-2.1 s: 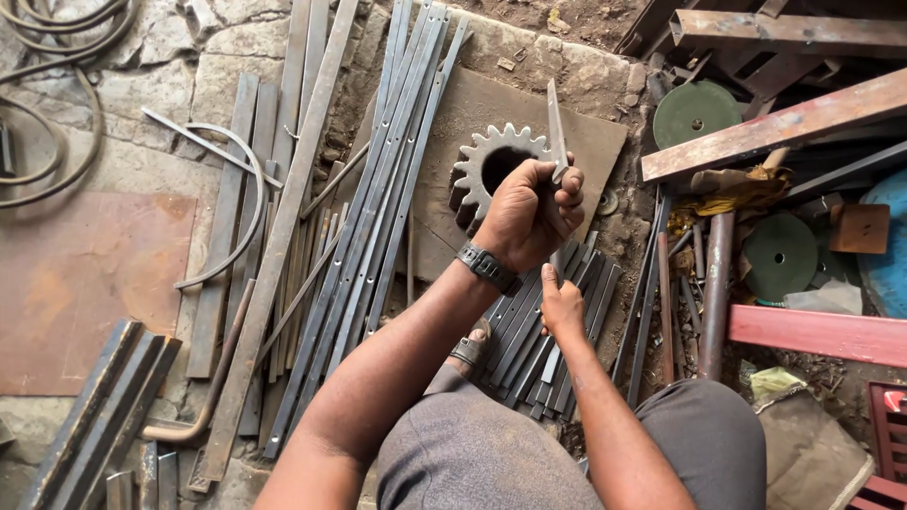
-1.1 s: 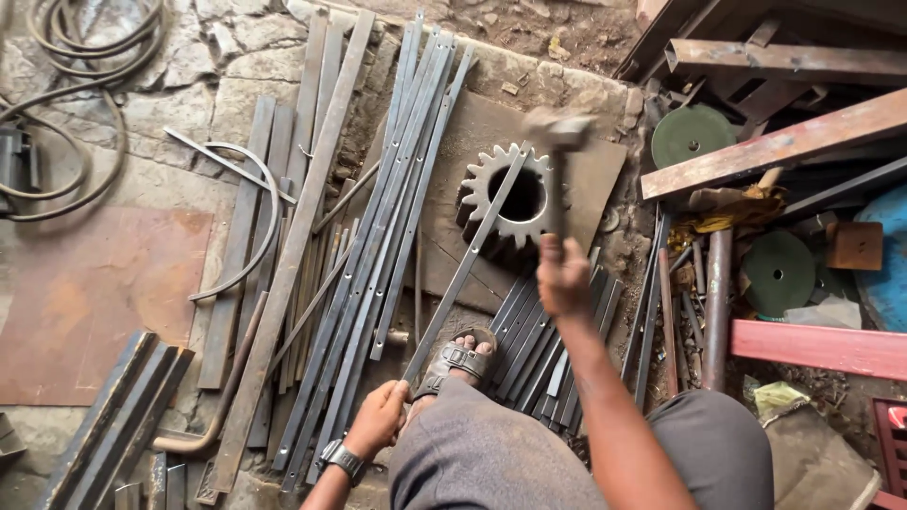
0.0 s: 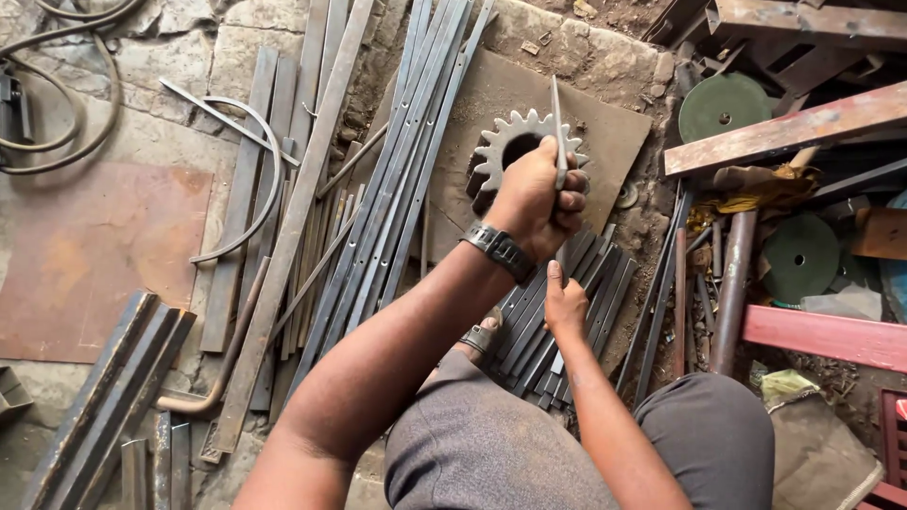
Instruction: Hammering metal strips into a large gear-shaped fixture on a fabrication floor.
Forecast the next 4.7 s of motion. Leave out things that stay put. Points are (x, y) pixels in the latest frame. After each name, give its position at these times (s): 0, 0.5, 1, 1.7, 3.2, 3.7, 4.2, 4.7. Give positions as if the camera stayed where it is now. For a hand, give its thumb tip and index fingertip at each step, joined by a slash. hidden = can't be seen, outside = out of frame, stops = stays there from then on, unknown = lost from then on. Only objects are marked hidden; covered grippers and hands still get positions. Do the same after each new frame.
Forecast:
hammer with metal handle: (558, 258) (559, 267) (609, 196) (559, 248) (545, 332) stops
flat steel strip with holes: (558, 135) (568, 131) (494, 205) (473, 222) hidden hidden hidden hidden
flat steel strip with holes: (649, 290) (649, 290) (649, 290) (649, 290) (649, 290) (646, 363) (713, 306) (586, 172)
left hand: (556, 138)/(571, 161) (553, 128)/(577, 162) (429, 321)/(433, 350) (416, 350)/(419, 367) (591, 455)/(655, 392) outside/(617, 456) (739, 491)/(716, 414) (557, 236)/(576, 269)
right hand: (552, 262)/(550, 296) (557, 259)/(549, 292) (596, 248)/(576, 274) (546, 275)/(547, 313) (565, 431)/(582, 431) (612, 428)/(606, 429) (694, 410)/(682, 413) (592, 206)/(579, 212)

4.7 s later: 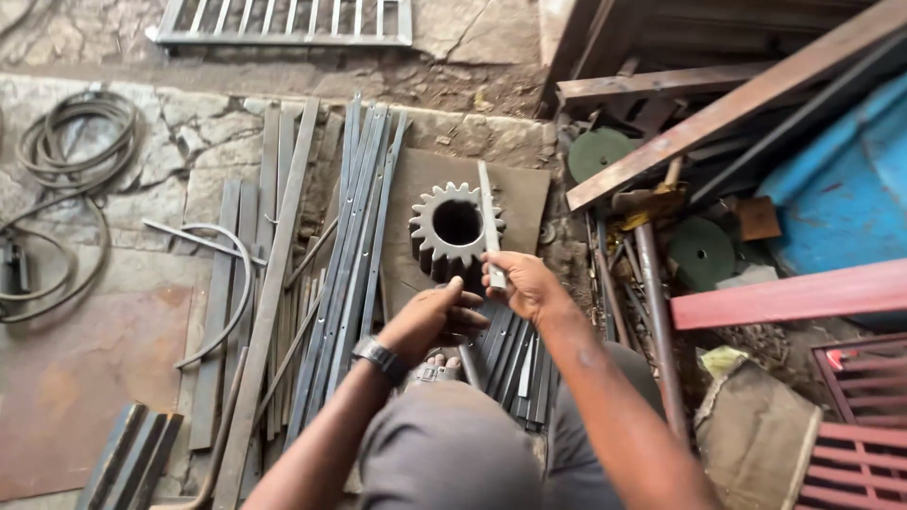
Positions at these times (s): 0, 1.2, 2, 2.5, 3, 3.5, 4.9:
hammer with metal handle: (469, 363) (450, 325) (477, 231) (479, 280) (482, 317) (485, 274) (491, 273)
flat steel strip with holes: (490, 229) (448, 242) (439, 259) (438, 253) (457, 204) (438, 225) (461, 221)
left hand: (456, 278)/(480, 301) (412, 320)/(414, 335) (405, 367)/(405, 399) (427, 280)/(447, 298) (427, 207)/(477, 216) (432, 306)/(430, 335) (460, 270)/(467, 308)
right hand: (493, 253)/(486, 260) (467, 351)/(467, 374) (488, 275)/(494, 288) (492, 329)/(512, 332) (482, 336)/(504, 341) (485, 319)/(488, 329) (494, 315)/(503, 326)

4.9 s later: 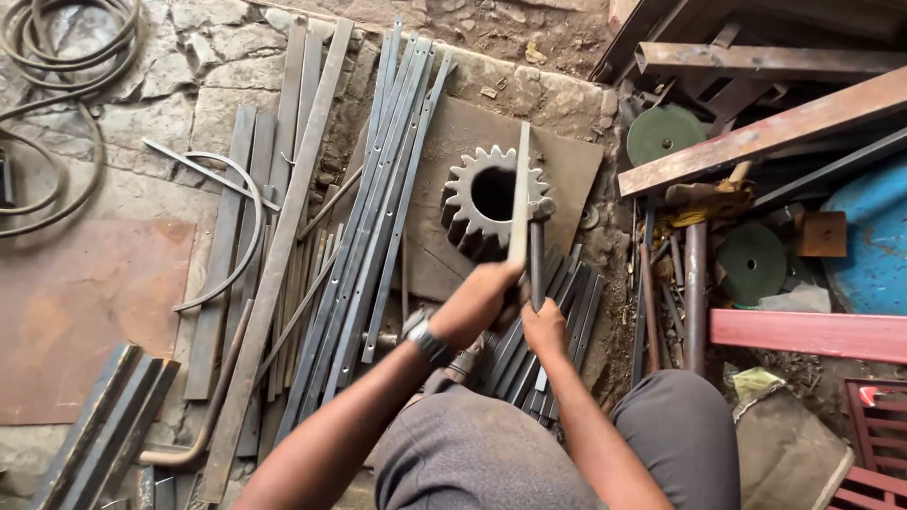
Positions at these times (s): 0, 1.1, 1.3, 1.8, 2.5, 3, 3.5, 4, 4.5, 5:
hammer with metal handle: (537, 258) (572, 218) (767, 265) (561, 244) (530, 274) (544, 232) (527, 217) (552, 259) (548, 266) (549, 287)
flat steel strip with holes: (520, 198) (501, 197) (483, 218) (496, 250) (516, 181) (487, 208) (493, 217) (511, 194) (520, 180) (519, 178)
left hand: (514, 258)/(516, 302) (458, 280)/(454, 302) (433, 323)/(433, 337) (446, 341)/(448, 359) (512, 173)/(526, 190) (452, 301)/(449, 319) (453, 313)/(449, 333) (508, 198)/(514, 228) (511, 168)/(532, 192) (496, 175)/(550, 210)
right hand: (525, 298)/(532, 309) (562, 272)/(558, 296) (646, 285)/(623, 270) (540, 279)/(539, 308) (519, 293)/(520, 322) (544, 277)/(533, 300) (529, 246)/(529, 271) (531, 294)/(535, 317) stops

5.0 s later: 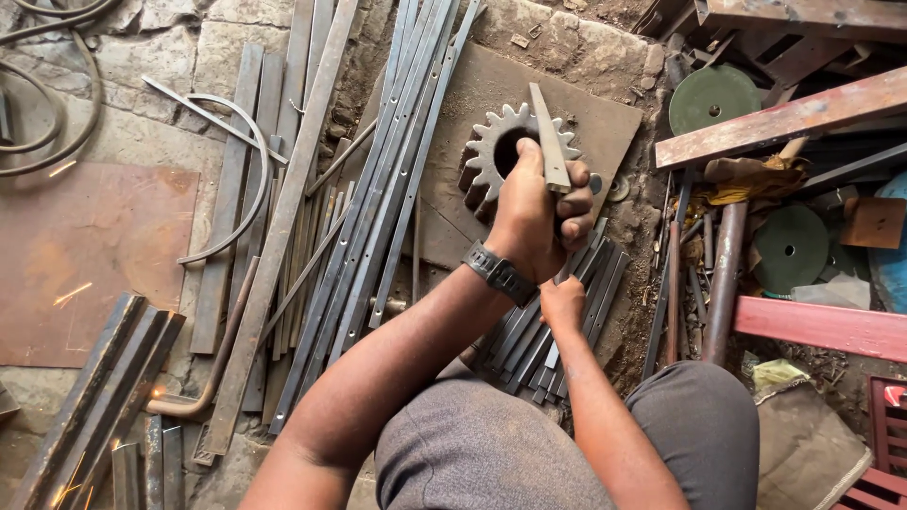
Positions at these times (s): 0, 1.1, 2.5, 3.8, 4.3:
hammer with metal handle: (565, 262) (568, 222) (587, 196) (574, 219) (618, 167)
flat steel strip with holes: (548, 139) (532, 138) (538, 137) (537, 137) (552, 80)
left hand: (522, 134)/(580, 180) (478, 252)/(475, 274) (482, 251)/(484, 274) (501, 251)/(499, 274) (512, 200)/(495, 224)
right hand: (543, 266)/(549, 288) (559, 259)/(554, 287) (564, 236)/(565, 259) (557, 261)/(558, 285) (585, 226)/(581, 243)

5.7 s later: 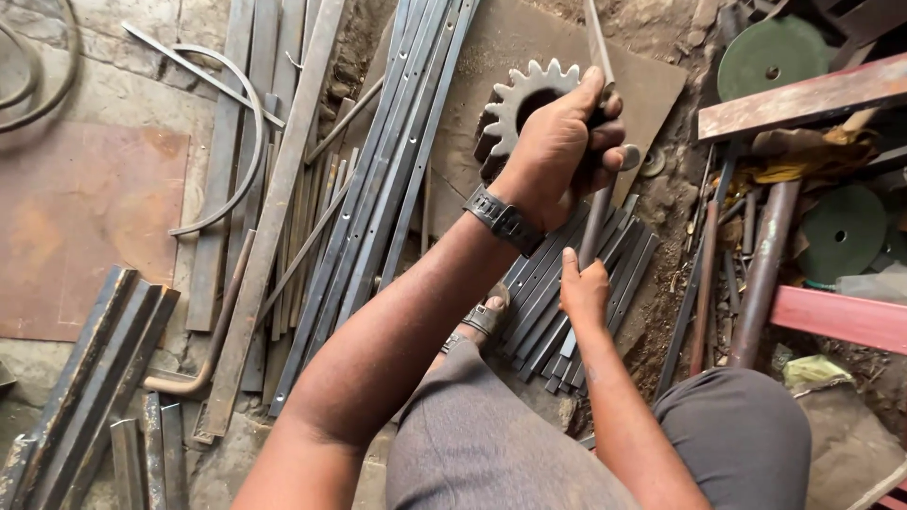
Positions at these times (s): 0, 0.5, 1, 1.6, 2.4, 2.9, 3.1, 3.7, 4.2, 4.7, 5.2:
hammer with metal handle: (595, 220) (602, 190) (693, 156) (584, 210) (580, 243) (589, 186) (673, 144) (626, 172) (590, 240) (589, 243) (653, 148)
flat steel strip with holes: (599, 50) (545, 123) (550, 117) (575, 93) (608, 67) (548, 123) (555, 108) (560, 112) (609, 72) (610, 68) (551, 115)
left hand: (594, 64)/(612, 109) (516, 216)/(515, 239) (516, 202)/(502, 224) (557, 130)/(563, 172) (579, 74)/(621, 131) (527, 206)/(512, 231) (525, 181)/(513, 195) (523, 186)/(514, 204) (597, 89)/(610, 132) (595, 74)/(613, 118) (513, 181)/(518, 211)
right hand: (568, 248)/(574, 268) (578, 235)/(578, 260) (638, 211)/(614, 228) (567, 235)/(572, 256) (564, 242)/(565, 265) (578, 235)/(569, 263) (636, 218)/(617, 233) (599, 212)/(592, 243) (572, 238)/(573, 263) (572, 238)/(572, 265) (620, 217)/(604, 238)

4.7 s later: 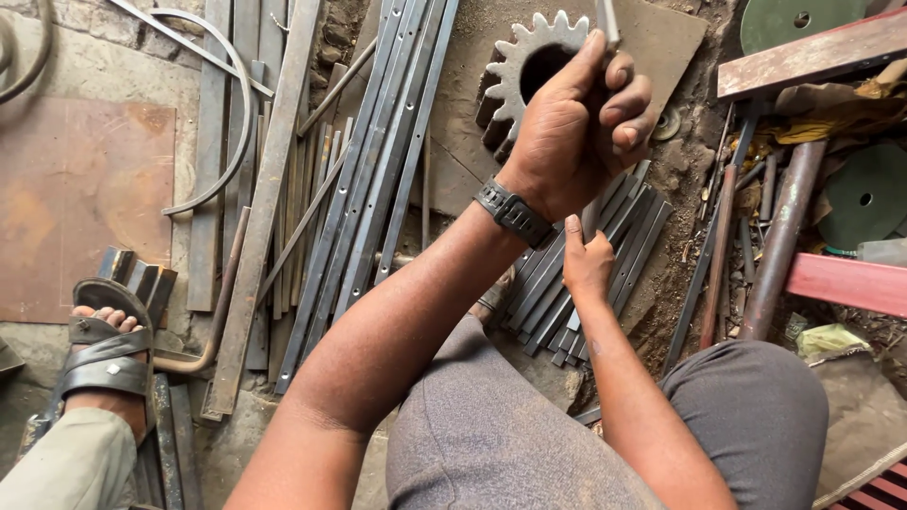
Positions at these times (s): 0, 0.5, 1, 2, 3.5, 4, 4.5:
hammer with metal handle: (590, 220) (659, 116) (573, 158) (540, 242) stops
flat steel strip with holes: (608, 23) (550, 79) (551, 73) hidden hidden hidden hidden
flat steel strip with holes: (709, 244) (709, 244) (709, 244) hidden (756, 277) (750, 316) (895, 363)
left hand: (590, 31)/(610, 83) (510, 153)/(515, 185) (512, 147)/(512, 172) (403, 239)/(370, 205) unknown
right hand: (572, 214)/(571, 242) (619, 194)/(603, 216) (560, 212)/(561, 241) (731, 178)/(737, 167) (653, 359)/(670, 354) (655, 387)/(649, 388) (762, 386)/(741, 391)

